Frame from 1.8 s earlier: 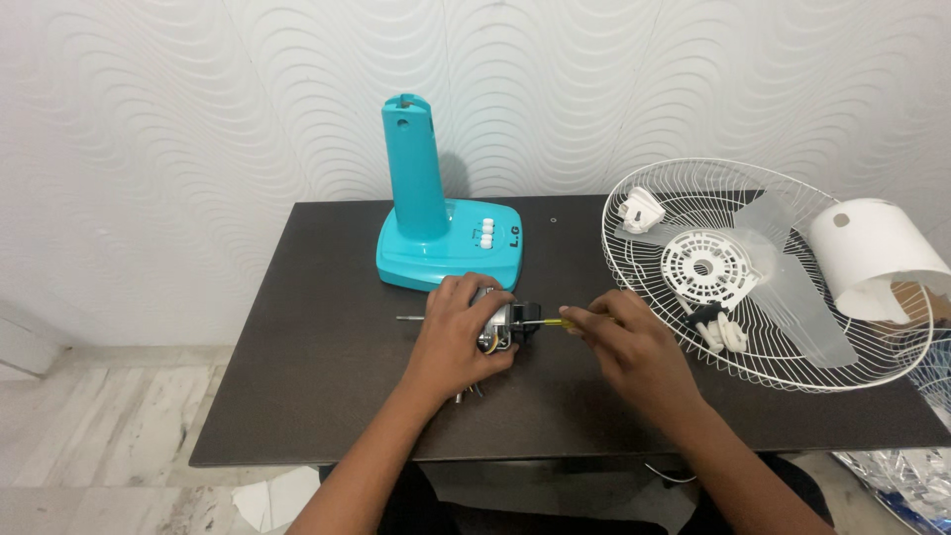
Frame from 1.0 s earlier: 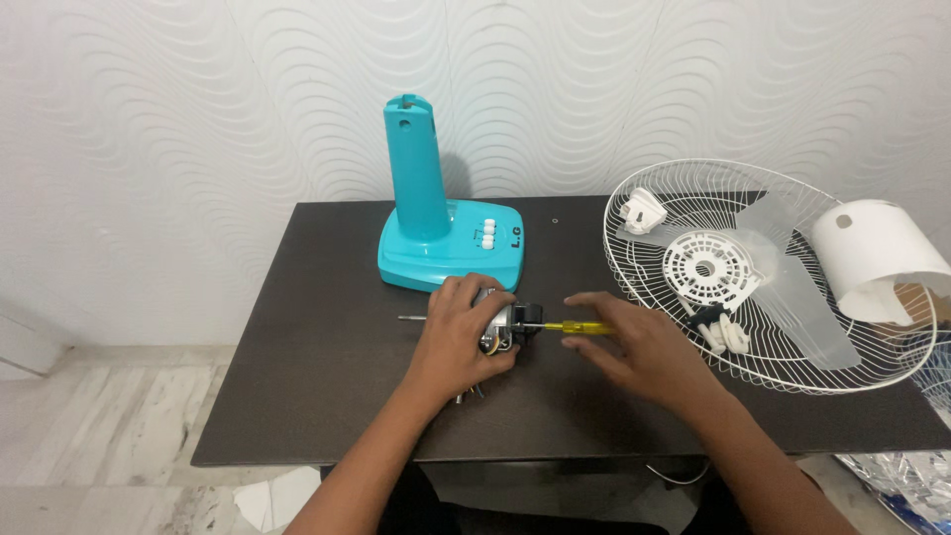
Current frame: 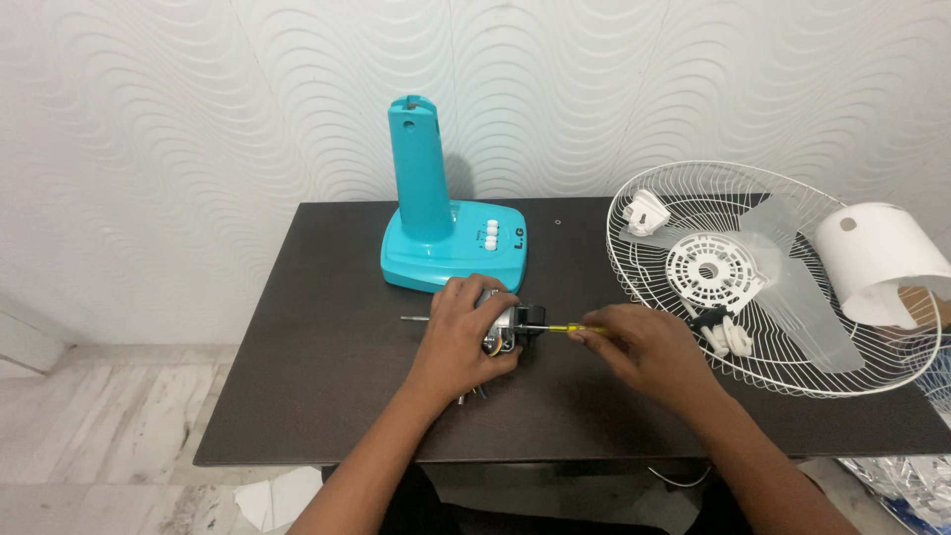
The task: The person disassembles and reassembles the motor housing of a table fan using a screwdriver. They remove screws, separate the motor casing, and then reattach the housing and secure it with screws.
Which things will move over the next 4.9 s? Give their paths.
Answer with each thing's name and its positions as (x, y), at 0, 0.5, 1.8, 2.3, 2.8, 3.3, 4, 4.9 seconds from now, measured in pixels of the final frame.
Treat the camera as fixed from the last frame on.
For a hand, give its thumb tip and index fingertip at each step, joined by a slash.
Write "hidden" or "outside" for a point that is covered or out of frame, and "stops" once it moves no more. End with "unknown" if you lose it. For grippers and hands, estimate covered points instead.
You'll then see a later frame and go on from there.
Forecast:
right hand: (579, 338)/(585, 329) (576, 346)/(582, 327) (562, 344)/(571, 332) (562, 346)/(564, 334) (560, 345)/(565, 335) (560, 349)/(564, 335) (558, 360)/(560, 331) (557, 361)/(559, 334)

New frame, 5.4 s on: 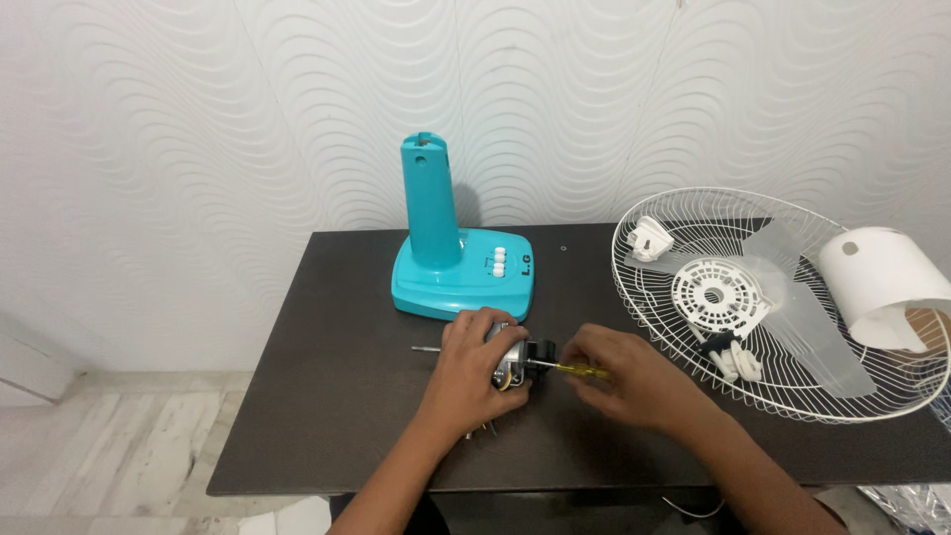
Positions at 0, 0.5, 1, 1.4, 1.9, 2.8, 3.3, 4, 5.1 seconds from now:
yellow-handled screwdriver: (575, 370) (574, 375) (575, 381) (571, 386) (574, 386) (569, 382) (571, 380) (570, 382) (568, 389)
right hand: (567, 386)/(569, 362) (566, 388)/(566, 366) (566, 394)/(574, 370) (561, 387)/(572, 380) (559, 395)/(562, 376) (556, 388)/(560, 377) (561, 391)/(559, 373) (559, 396)/(559, 373) (552, 394)/(555, 386)

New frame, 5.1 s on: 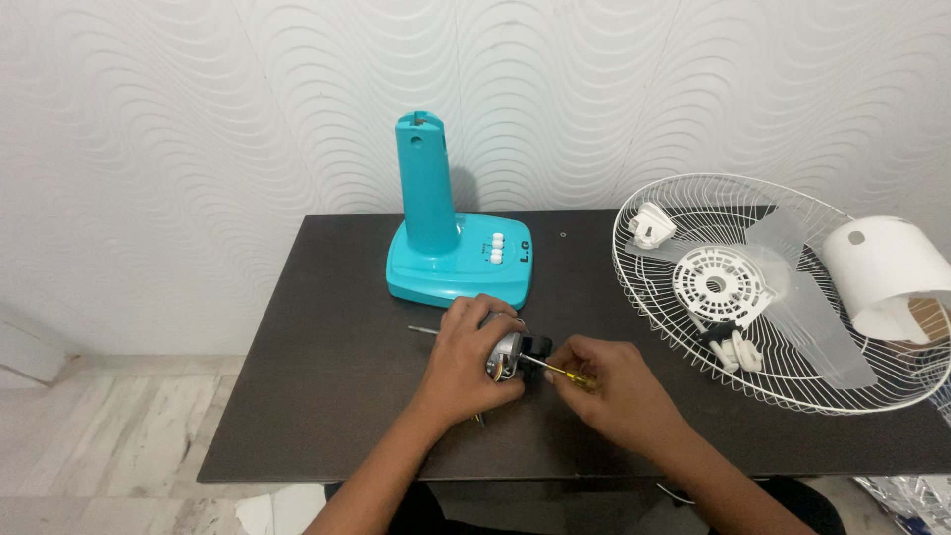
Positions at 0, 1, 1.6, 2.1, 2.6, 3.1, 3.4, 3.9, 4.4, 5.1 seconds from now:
silver fan motor with black gearbox: (505, 352) (505, 355) (504, 355) (477, 362) (440, 353) (434, 355) (423, 353) (439, 353) stops
yellow-handled screwdriver: (568, 376) (570, 376) (574, 374) (579, 340) (579, 339) (576, 346) (556, 355) (523, 360) (519, 365) (516, 369)
left hand: (515, 383)/(518, 332) (513, 384)/(516, 335) (513, 382)/(515, 338) (499, 391)/(494, 339) (448, 384)/(440, 324) (446, 387)/(433, 327) (437, 382)/(432, 317) (450, 386)/(458, 332) stops
right hand: (551, 380)/(554, 373) (552, 382)/(549, 368) (550, 377)/(548, 369) (586, 344)/(573, 332) (583, 343)/(571, 332) (575, 349)/(564, 338) (550, 368)/(545, 348) (532, 368)/(519, 356) (536, 370)/(521, 360) (523, 386)/(514, 360)

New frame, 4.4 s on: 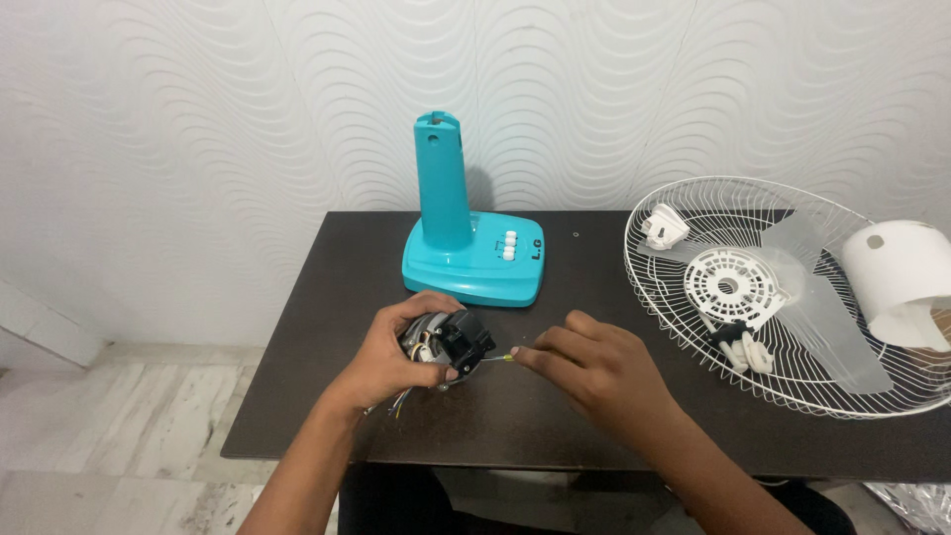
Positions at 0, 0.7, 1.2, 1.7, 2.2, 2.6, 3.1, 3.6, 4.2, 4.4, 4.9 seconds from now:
silver fan motor with black gearbox: (441, 345) (439, 346) (449, 346) (450, 343) (453, 345) (456, 345) (468, 362) (479, 347) (489, 353) stops
yellow-handled screwdriver: (520, 357) (517, 361) (517, 369) (525, 361) (519, 372) (520, 380) (541, 400) (567, 364) (553, 360) stops
left hand: (449, 378)/(463, 322) (448, 377)/(459, 323) (456, 380)/(465, 325) (462, 375)/(467, 320) (463, 376)/(468, 320) (468, 380)/(473, 326) (480, 396)/(490, 345) (488, 381)/(492, 327) (496, 386)/(502, 336) stops
right hand: (537, 363)/(522, 352) (524, 377)/(515, 352) (522, 383)/(522, 363) (527, 375)/(522, 357) (520, 390)/(516, 368) (519, 396)/(515, 376) (527, 408)/(524, 397) (559, 376)/(555, 352) (546, 370)/(543, 356) (546, 373)/(543, 357) (541, 371)/(534, 359)

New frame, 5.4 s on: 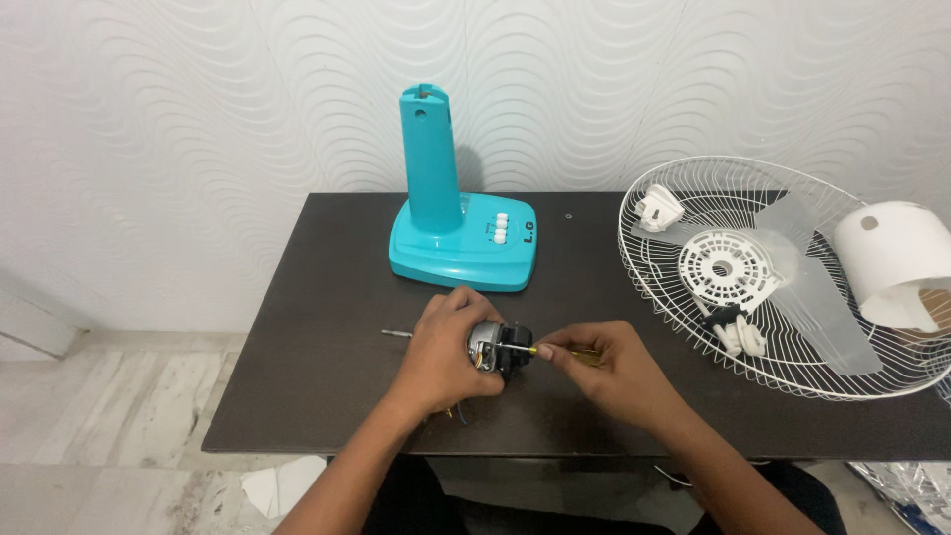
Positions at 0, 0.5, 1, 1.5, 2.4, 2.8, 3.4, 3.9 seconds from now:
silver fan motor with black gearbox: (487, 346) (481, 338) (481, 330) (460, 313) (447, 310) stops
yellow-handled screwdriver: (551, 352) (547, 348) (600, 318) (600, 324) (600, 326) (596, 315) stops
left hand: (494, 381)/(494, 330) (496, 368)/(488, 322) (496, 369)/(485, 280) (448, 315)/(439, 251) (424, 302)/(428, 284) (425, 307)/(434, 290) (428, 316)/(435, 303) (427, 313)/(433, 292)
right hand: (545, 353)/(537, 349) (539, 355)/(530, 349) (601, 327)/(588, 303) (590, 339)/(585, 324) (588, 344)/(586, 326) (687, 286)/(685, 272) (721, 362)/(691, 312) (711, 341)/(692, 297)

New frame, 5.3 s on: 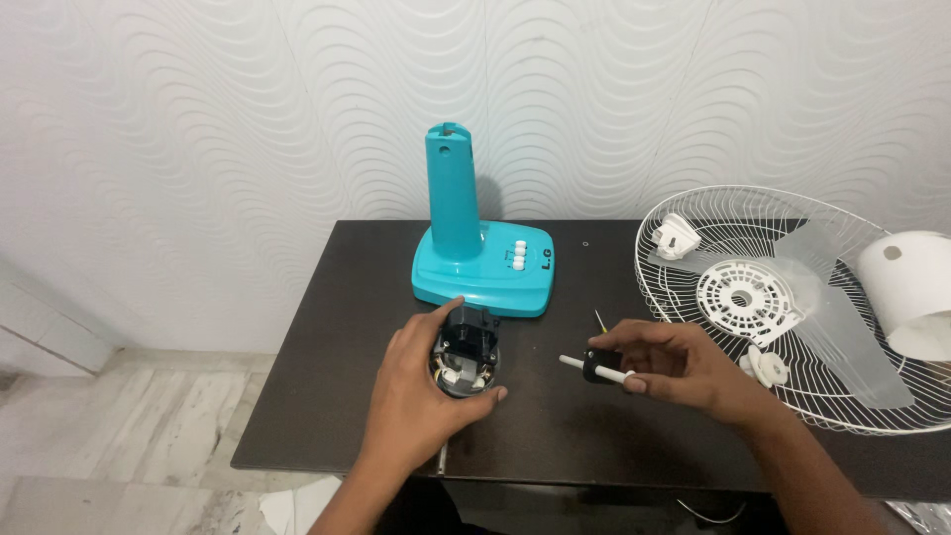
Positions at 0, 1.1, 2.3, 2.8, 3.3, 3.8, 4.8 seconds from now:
silver fan motor with black gearbox: (465, 354) (463, 376) (476, 380) (474, 379) (474, 376) (476, 374) (473, 366)
black gearbox cover with white rod: (602, 367) (587, 395) (531, 403) (524, 399) (519, 406) (505, 407) (501, 388)
left hand: (501, 397)/(458, 301) (490, 387)/(491, 421) (494, 404)/(485, 423) (492, 407)/(484, 423) (488, 405)/(487, 418) (489, 401)/(480, 407) (482, 393)/(477, 385)
right hand: (627, 391)/(594, 347) (627, 414)/(585, 373) (553, 373)/(525, 390) (546, 365)/(518, 380) (533, 385)/(511, 398) (516, 384)/(496, 390) (496, 419)/(522, 348)

